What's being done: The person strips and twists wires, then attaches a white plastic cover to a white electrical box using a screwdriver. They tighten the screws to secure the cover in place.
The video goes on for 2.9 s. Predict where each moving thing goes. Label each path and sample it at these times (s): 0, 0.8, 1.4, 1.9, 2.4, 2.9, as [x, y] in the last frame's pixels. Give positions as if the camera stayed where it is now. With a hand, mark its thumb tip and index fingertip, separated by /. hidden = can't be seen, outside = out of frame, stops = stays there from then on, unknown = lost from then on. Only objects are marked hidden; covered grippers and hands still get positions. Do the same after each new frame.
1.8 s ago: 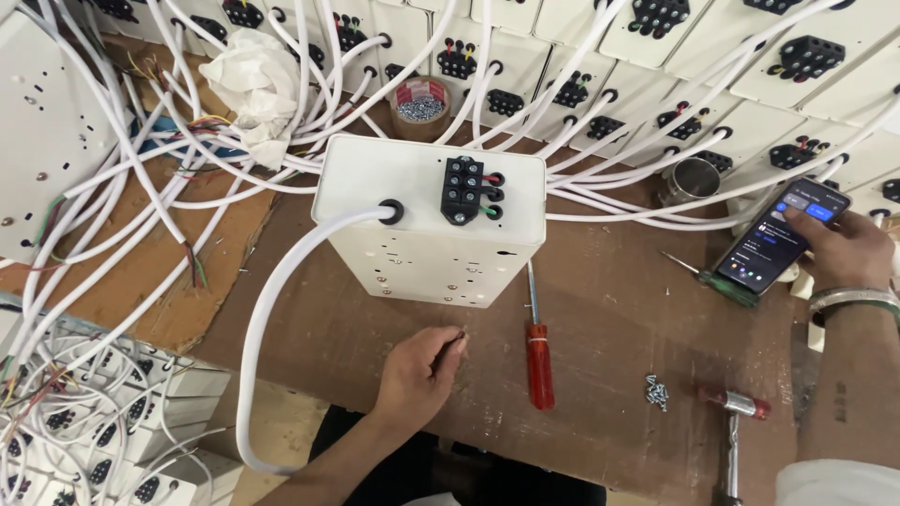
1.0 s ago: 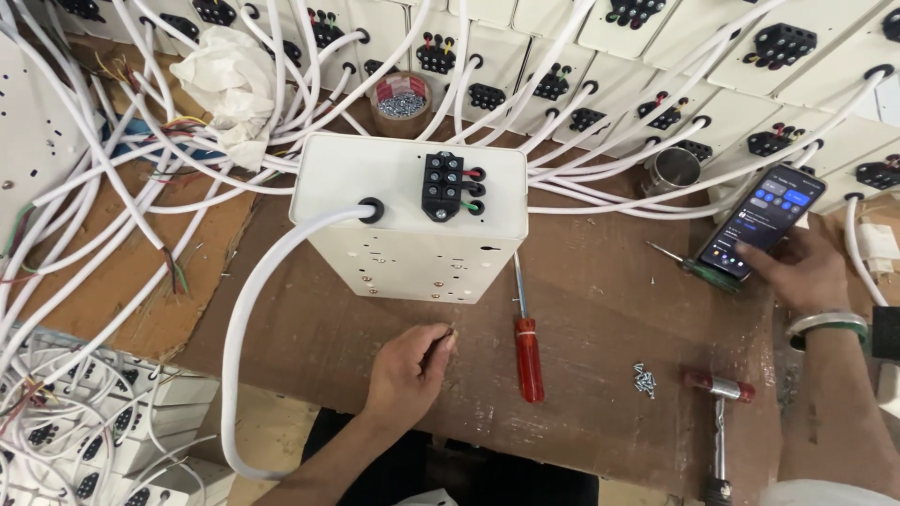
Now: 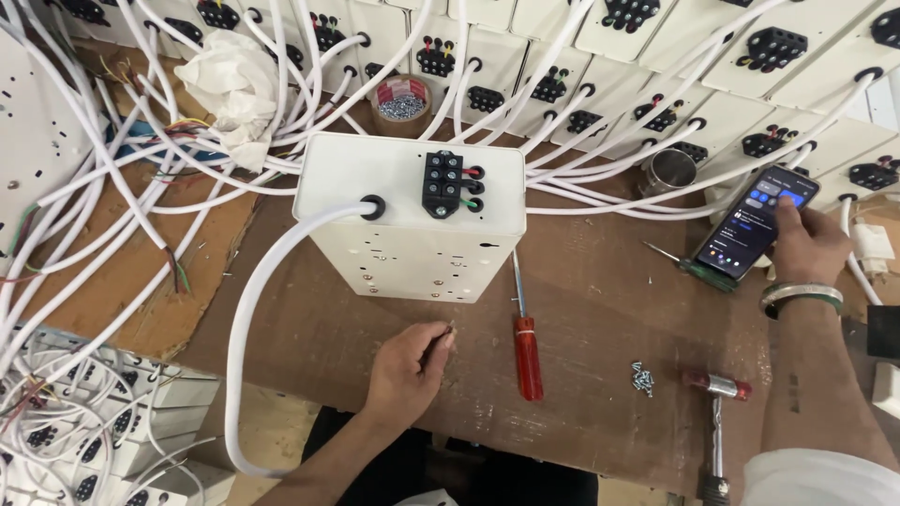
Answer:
right hand: [785, 198]/[784, 208] [739, 237]/[760, 213] [795, 228]/[786, 223] [764, 241]/[771, 239] [758, 229]/[766, 234] [782, 223]/[801, 235]

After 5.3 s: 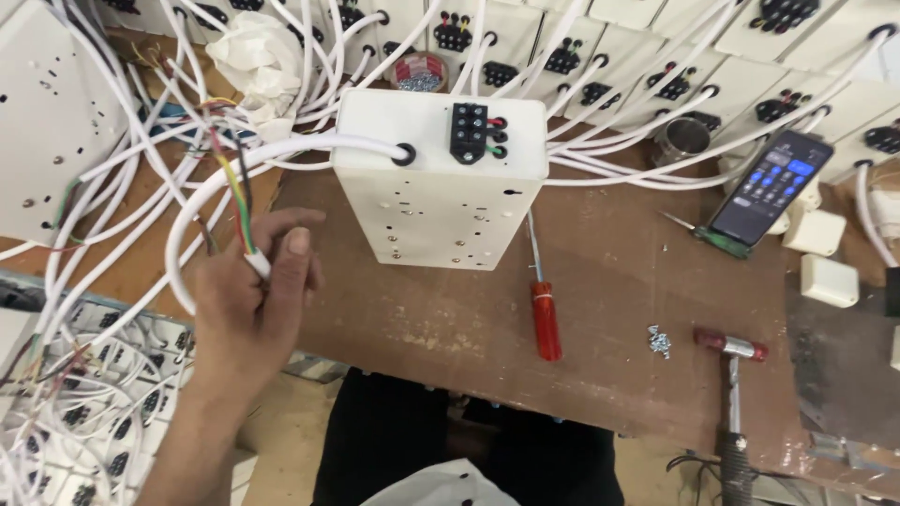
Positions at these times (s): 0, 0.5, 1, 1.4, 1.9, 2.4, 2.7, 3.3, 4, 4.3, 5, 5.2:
white electrical box: [440, 183] [440, 183] [440, 183] [440, 183] [440, 183] [440, 183] [440, 183] [440, 183] [440, 183] [445, 199] [478, 303] [535, 188]
white cable with colored wire ends: [180, 232] [190, 237] [208, 230] [209, 224] [211, 231] [229, 219] [225, 225] [239, 220] [141, 195] [385, 151] [245, 302] [296, 385]
red-handled screwdriver: [543, 297] [543, 297] [543, 297] [543, 297] [543, 297] [543, 297] [543, 297] [586, 295] [704, 278] [691, 270] stops
left hand: [299, 239]/[313, 224] [320, 262]/[331, 251] [333, 274]/[342, 260] [346, 278]/[352, 264] [350, 280]/[359, 267] [351, 275]/[359, 265] [362, 278]/[369, 266] [373, 284]/[378, 274] [262, 164]/[277, 157] [381, 125]/[397, 107] [350, 373]/[347, 331] [419, 404]/[427, 362]

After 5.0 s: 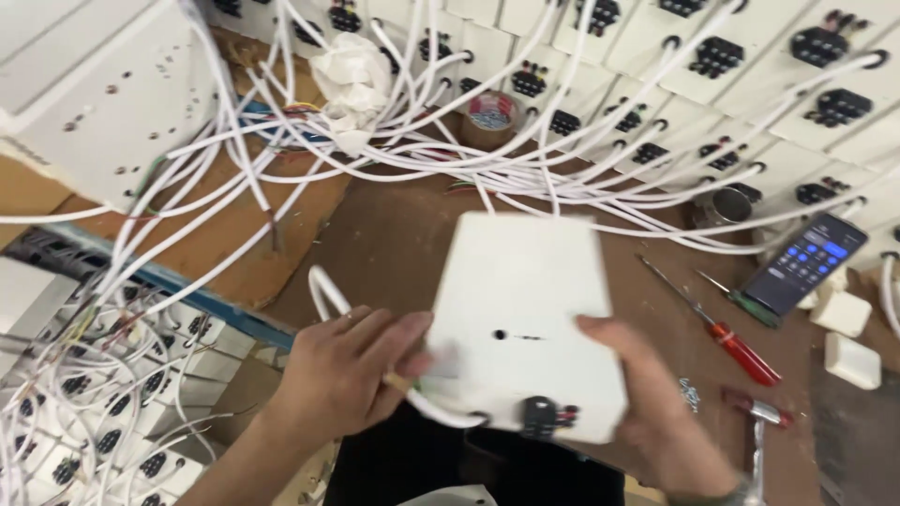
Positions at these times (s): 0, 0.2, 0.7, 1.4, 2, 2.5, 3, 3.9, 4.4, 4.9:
white electrical box: [523, 323] [607, 227] [452, 231] [450, 244] [447, 234] [450, 222] [482, 234] [455, 248] stops
white cable with colored wire ends: [323, 285] [342, 374] [265, 381] [427, 429] [476, 441] [469, 412] [487, 431] [541, 421] stops
left hand: [421, 365]/[428, 325] [469, 406]/[479, 369] [399, 393]/[435, 351] [370, 462]/[353, 434] [424, 455]/[419, 436] [423, 425]/[413, 416] [432, 451]/[433, 438] outside/[510, 450] [510, 480]/[522, 452] [465, 461]/[467, 438]
right hand: [588, 322]/[549, 319] [641, 270]/[700, 183] [474, 274]/[491, 182] [445, 270]/[479, 210] [456, 308]/[490, 226] [472, 297]/[504, 212] [488, 283]/[538, 212] [610, 471]/[625, 427] [581, 452]/[604, 414] [566, 447]/[587, 414]

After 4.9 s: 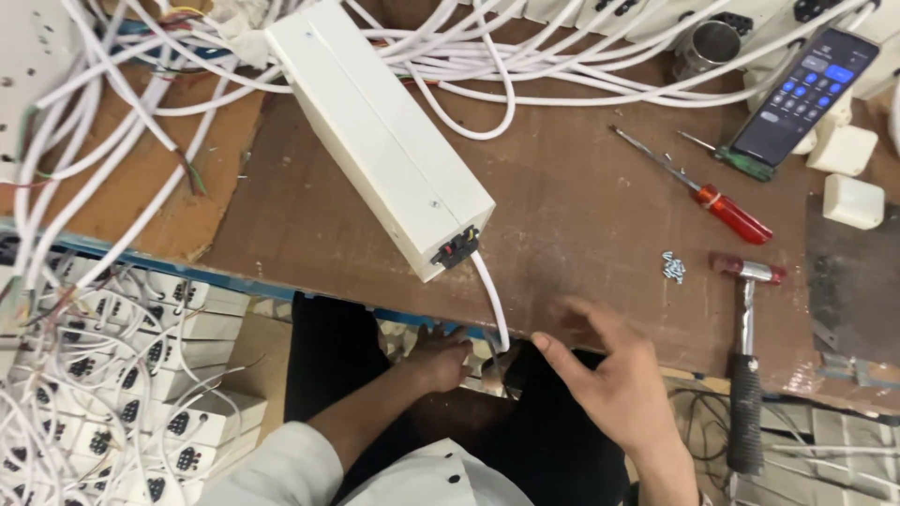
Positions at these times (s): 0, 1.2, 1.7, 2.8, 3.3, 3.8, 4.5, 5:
white electrical box: [380, 141] [380, 141] [420, 175] [382, 197] [416, 182] [405, 182] stops
white cable with colored wire ends: [496, 309] [482, 307] [489, 345] [489, 345] [489, 345] [489, 345] [502, 312] [498, 317]
white plastic cover: [852, 201] [852, 201] [852, 201] [859, 200] [741, 235] [580, 323] [527, 367] [515, 384]
left hand: [467, 372]/[467, 350] [239, 23]/[266, 10] [399, 42]/[369, 36] [353, 32]/[342, 35] [354, 12]/[342, 9] [534, 395]/[519, 322] [527, 391]/[529, 361] [501, 356]/[524, 349]
right hand: [543, 343]/[565, 306] [472, 349]/[496, 318] [443, 292]/[499, 240] [821, 207]/[885, 215] [712, 274]/[783, 241] [556, 366]/[629, 307] [517, 401]/[557, 324] [502, 410]/[531, 334]

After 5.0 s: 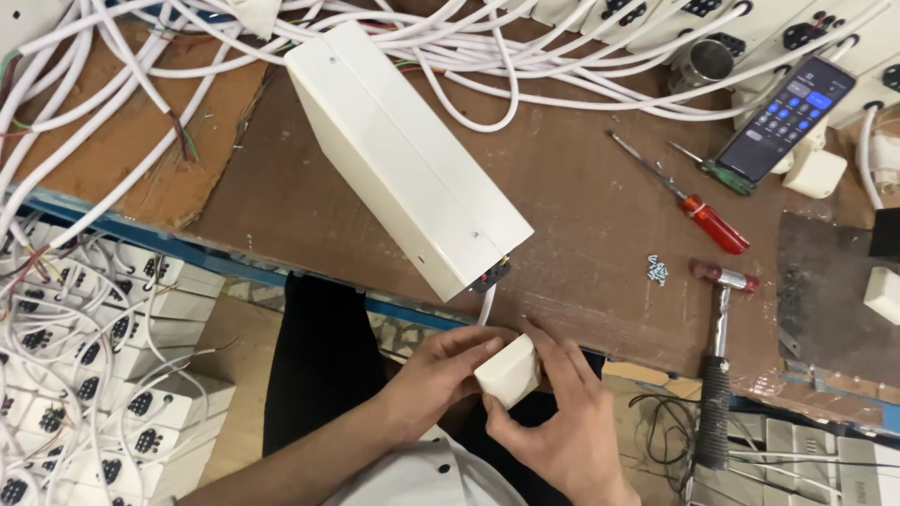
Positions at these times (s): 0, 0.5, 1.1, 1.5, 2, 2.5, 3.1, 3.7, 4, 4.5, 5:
white plastic cover: [508, 371] [498, 376] [526, 346] [538, 344] [558, 345] [568, 344] [544, 340] [533, 346] [530, 336] [507, 321] [505, 320]
left hand: [492, 344]/[514, 338] [495, 348]/[509, 342] [491, 356]/[509, 343] [504, 373]/[522, 370] [501, 366]/[515, 362] [505, 363]/[519, 361] [484, 352]/[503, 358] [472, 312]/[511, 339] [470, 310]/[511, 331] [460, 311]/[495, 325] [465, 318]/[484, 332]
right hand: [493, 396]/[526, 322] [492, 406]/[520, 330] [507, 369]/[555, 305] [522, 360]/[560, 306] [523, 353]/[551, 306] [533, 351]/[563, 302] [540, 351]/[560, 302] [526, 349]/[537, 310] [580, 308]/[592, 277] [724, 153]/[836, 116] [724, 146]/[780, 116]

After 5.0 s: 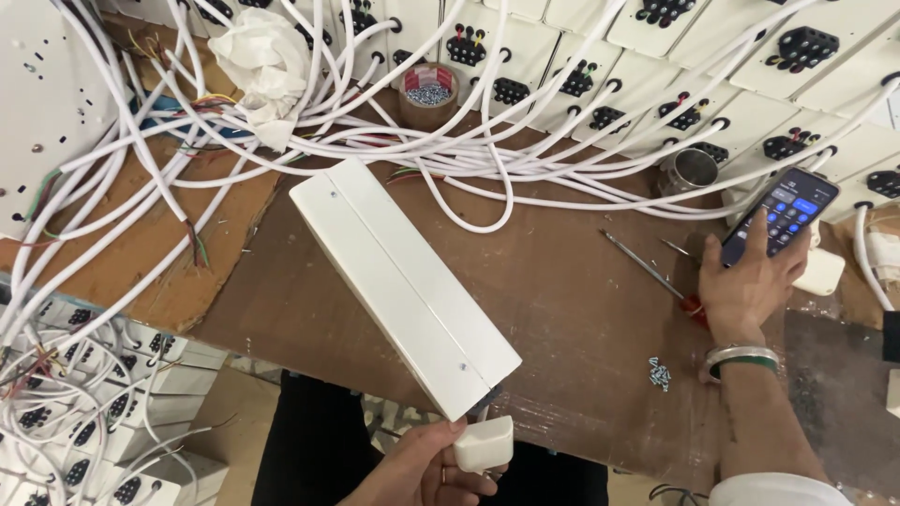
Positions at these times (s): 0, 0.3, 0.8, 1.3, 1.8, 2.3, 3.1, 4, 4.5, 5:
white cable with colored wire ends: [482, 413] [484, 408] [477, 413] [471, 405] [479, 394] [480, 398] [469, 411] [475, 415] [468, 410] [480, 401]
red-handled screwdriver: [686, 302] [686, 302] [714, 315] [725, 448] [813, 244] [802, 254] [788, 267] [818, 355] outside outside
white plastic cover: [484, 443] [482, 442] [488, 454] [512, 438] [500, 432] [508, 434] [502, 451] [498, 448] [511, 440] [496, 428]
left hand: [453, 420]/[474, 433] [451, 416]/[477, 434] [452, 435]/[485, 444] [485, 421]/[512, 439] [471, 412]/[494, 429] [482, 418]/[502, 434] [474, 437]/[496, 450] [472, 438]/[496, 450] [481, 432]/[516, 441] [471, 418]/[498, 430]
right hand: [708, 244]/[758, 218] [737, 272]/[789, 255] [705, 329]/[720, 312] [721, 486]/[731, 464] [758, 172]/[804, 181] unknown

